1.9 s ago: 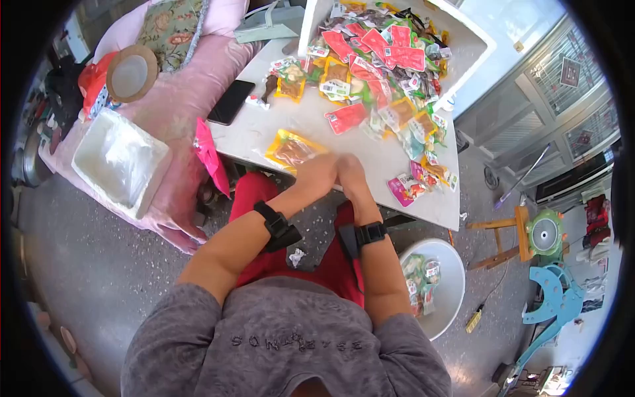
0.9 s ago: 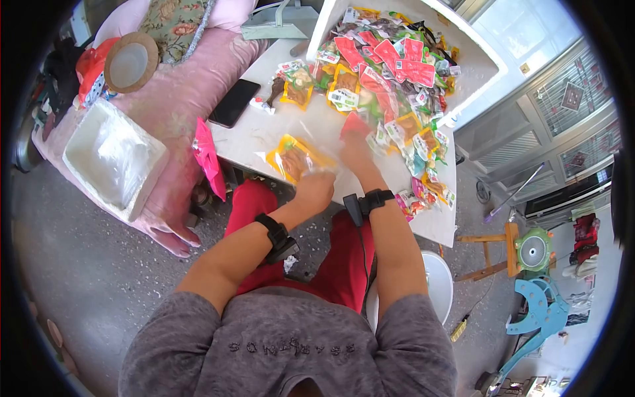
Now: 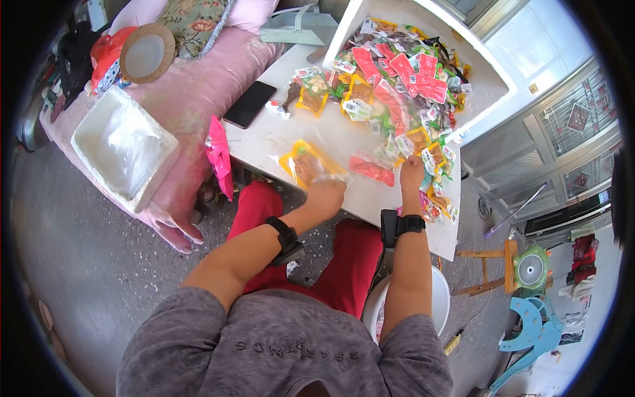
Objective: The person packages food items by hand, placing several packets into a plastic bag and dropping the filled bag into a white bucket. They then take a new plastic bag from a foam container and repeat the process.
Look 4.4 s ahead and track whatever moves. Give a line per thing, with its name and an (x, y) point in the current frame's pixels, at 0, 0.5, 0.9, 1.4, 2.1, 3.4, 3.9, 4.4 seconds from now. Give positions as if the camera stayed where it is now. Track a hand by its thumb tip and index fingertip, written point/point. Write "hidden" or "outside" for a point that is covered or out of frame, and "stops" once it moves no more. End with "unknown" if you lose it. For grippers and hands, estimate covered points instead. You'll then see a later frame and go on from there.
yellow snack packet: (312, 98) (312, 98) (306, 95) (329, 94) (377, 155) (365, 181) (382, 199) (385, 213)
right hand: (409, 160)/(408, 159) (332, 110)/(336, 106) (307, 109)/(309, 100) (337, 105)/(337, 103) (391, 168)/(390, 158) (375, 163)/(379, 153) (404, 191)/(404, 182) (407, 210)/(404, 201)

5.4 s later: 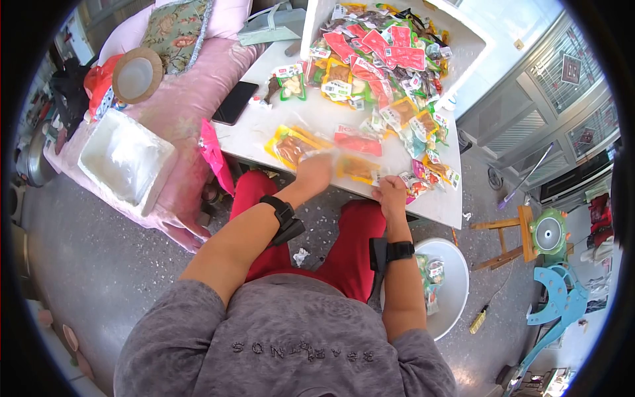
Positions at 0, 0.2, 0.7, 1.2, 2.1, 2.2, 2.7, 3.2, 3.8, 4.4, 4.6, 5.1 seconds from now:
clear plastic bag with yellow packets: (297, 147) (295, 149) (295, 150) (296, 150) (292, 150) (294, 150) (297, 150) (305, 149) (333, 195) (360, 248) (392, 261) (448, 303)
yellow snack packet: (361, 170) (359, 169) (363, 172) (312, 154) (296, 151) (297, 151) (296, 149) (296, 146) (325, 206) (358, 253) (391, 266) (421, 306)
left hand: (331, 165)/(327, 164) (330, 160)/(330, 157) (332, 158)/(328, 158) (342, 163)/(339, 161) (335, 170)/(330, 172) (335, 170)/(330, 172) (315, 198)/(319, 186) (302, 172)/(305, 167) (313, 164)/(315, 163) (356, 230)/(357, 231) (369, 233)/(372, 232) (307, 216)/(306, 217)
right hand: (381, 181)/(383, 177) (381, 177)/(385, 174) (386, 181)/(391, 180) (340, 178)/(341, 172) (322, 179)/(319, 183) (319, 182)/(317, 185) (354, 177)/(352, 173) (351, 167)/(349, 160) (379, 195)/(378, 195) (381, 260)/(382, 254) (407, 267)/(408, 263) (455, 301)/(455, 303)

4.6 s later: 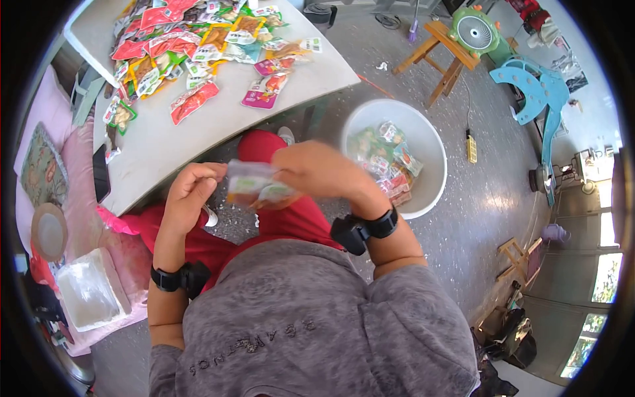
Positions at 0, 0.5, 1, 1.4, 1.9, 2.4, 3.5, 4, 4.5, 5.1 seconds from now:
clear plastic bag with yellow packets: (258, 185) (405, 162) (415, 182) (397, 189) stops
yellow snack packet: (260, 191) (375, 186) (417, 185) (403, 188) hidden hidden hidden hidden hidden hidden
clear plastic bag: hidden hidden hidden hidden hidden hidden (92, 292) (82, 295) (130, 233) (169, 208)
left hand: (212, 182)/(216, 176) (203, 199)/(204, 201) (200, 212)/(201, 212) (201, 211)/(202, 211) (185, 212)/(187, 212) (94, 277)/(88, 279) (100, 299)/(99, 298) (83, 296)/(86, 296) (106, 246)/(107, 240) (137, 217)/(142, 219)
right hand: (282, 175)/(284, 169) (415, 152)/(417, 154) (432, 173)/(433, 174) (376, 204)/(377, 206) (274, 145)/(272, 141) (237, 169)/(232, 162) (237, 169)/(233, 164) (236, 169)/(231, 164) (182, 187)/(176, 181) (196, 189)/(195, 187)

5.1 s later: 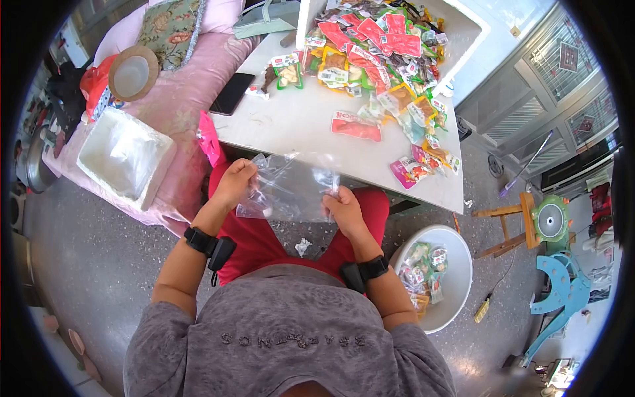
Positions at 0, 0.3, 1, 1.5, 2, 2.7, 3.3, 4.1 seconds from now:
clear plastic bag: (289, 188) (293, 171) (286, 147) (284, 146) (286, 144) (281, 142) (280, 135) (287, 121)
left hand: (253, 165)/(254, 170) (257, 141)/(258, 145) (324, 154)/(319, 157) (319, 154)/(319, 157) (319, 156)/(321, 159) (318, 148)/(316, 150) (311, 142)/(309, 142) (316, 142)/(313, 142)
right hand: (326, 198)/(325, 194) (331, 184)/(332, 179) (313, 161)/(321, 150) (316, 163)/(319, 158) (321, 159)/(318, 160) (330, 144)/(326, 150) (328, 145)/(324, 148) (378, 128)/(385, 128)

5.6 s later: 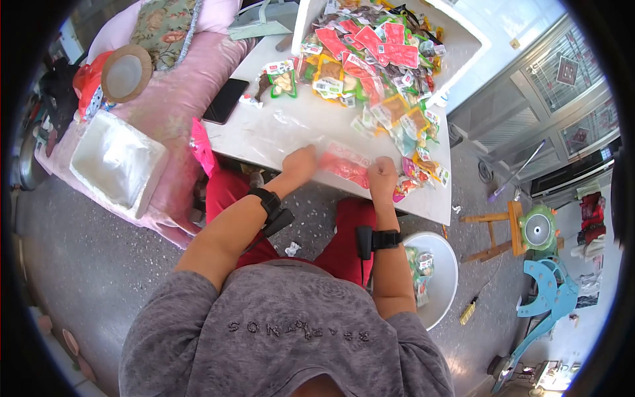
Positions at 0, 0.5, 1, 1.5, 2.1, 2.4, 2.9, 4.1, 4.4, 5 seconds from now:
red snack packet: (346, 165) (338, 175) (345, 181) (304, 154) (292, 147) (288, 133) (286, 129) (286, 131) stops
clear plastic bag: (285, 138) (279, 149) (286, 145) (295, 150) (289, 149) (288, 135) (289, 135) (285, 136) stops
red snack packet: (372, 87) (372, 87) (372, 87) (372, 87) (372, 87) (372, 87) (370, 80) (339, 135) (332, 136) (355, 151)
left hand: (313, 155)/(310, 155) (325, 160)/(320, 160) (323, 160)/(319, 160) (334, 170)/(331, 170) (329, 168)/(328, 166) (316, 160)/(316, 159) (315, 161)/(317, 155) (315, 161)/(317, 156) (315, 162)/(317, 157) (317, 156)/(315, 155)
right hand: (376, 165)/(378, 160) (362, 167)/(363, 162) (372, 176)/(374, 171) (345, 164)/(346, 162) (336, 166)/(335, 159) (363, 135)/(363, 131) (369, 94)/(376, 92) (359, 146)/(371, 141) (345, 147)/(357, 143) (380, 161)/(380, 161)

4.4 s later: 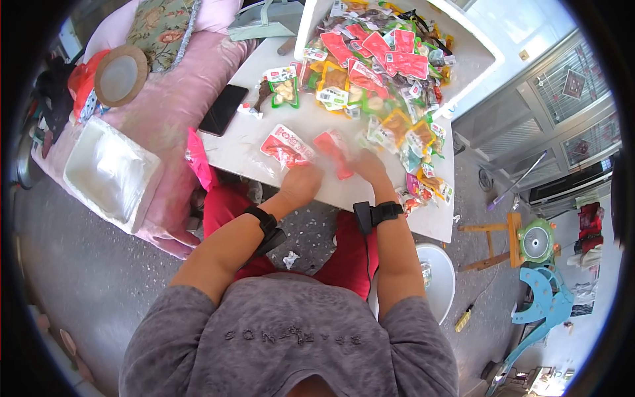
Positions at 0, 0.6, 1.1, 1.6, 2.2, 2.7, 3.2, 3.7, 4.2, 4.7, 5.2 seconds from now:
clear plastic bag: (285, 152) (282, 155) (283, 159) (287, 167) (286, 162) (293, 157) (296, 149) (297, 152) (293, 156) stops
red snack packet: (336, 153) (361, 173) (345, 204) (296, 172) (291, 159) (297, 149) (303, 144) (303, 146) (301, 149) (303, 157) (303, 157)
red snack packet: (368, 78) (368, 78) (368, 78) (368, 78) (368, 78) (368, 78) (367, 77) (365, 79) (363, 164) (351, 188) (351, 206)
left hand: (318, 181)/(320, 176) (320, 175)/(318, 173) (327, 175)/(324, 175) (336, 184)/(332, 182) (330, 177)/(325, 177) (321, 189)/(320, 188) (323, 188)/(323, 184) (322, 189)/(322, 185) (322, 176)/(322, 163) (335, 173)/(339, 168) (342, 196)/(345, 192)
right hand: (349, 163)/(361, 158) (386, 182)/(386, 181) (364, 195)/(363, 194) (337, 181)/(332, 179) (319, 181)/(312, 173) (384, 124)/(382, 122) (386, 92)/(389, 92) (386, 96)/(386, 97) (388, 184)/(388, 182) (376, 203)/(376, 202) (373, 202)/(367, 203)

